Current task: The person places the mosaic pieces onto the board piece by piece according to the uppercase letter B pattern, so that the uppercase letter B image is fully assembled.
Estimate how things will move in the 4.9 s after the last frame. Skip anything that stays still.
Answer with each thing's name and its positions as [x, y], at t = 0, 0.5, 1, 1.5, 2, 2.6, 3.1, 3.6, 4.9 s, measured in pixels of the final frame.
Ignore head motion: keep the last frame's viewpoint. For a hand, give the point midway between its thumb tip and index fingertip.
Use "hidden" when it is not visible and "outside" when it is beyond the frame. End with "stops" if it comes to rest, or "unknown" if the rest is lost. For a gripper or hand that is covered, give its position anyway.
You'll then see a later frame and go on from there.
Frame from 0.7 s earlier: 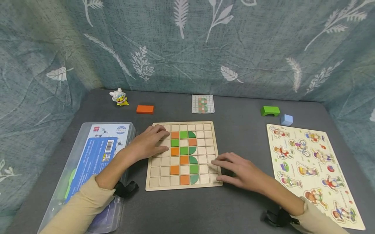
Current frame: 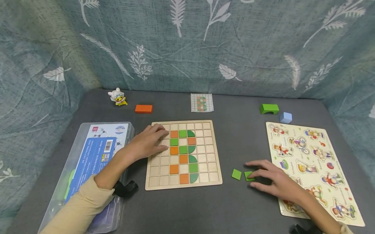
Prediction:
green square mosaic tile: [250, 175] [249, 175] [247, 173] [217, 169] [180, 161] [175, 160] stops
right hand: [240, 181] [241, 180] [238, 176] [209, 172] [172, 165] [168, 164] [166, 164] [167, 164] [205, 163]

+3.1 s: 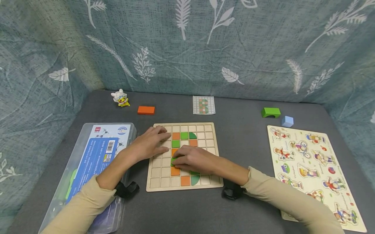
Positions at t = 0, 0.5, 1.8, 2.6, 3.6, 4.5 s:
green square mosaic tile: hidden hidden hidden [238, 177] [202, 181] [175, 181]
right hand: [168, 165] [169, 165] [206, 164] [230, 183] [196, 181] [167, 183]

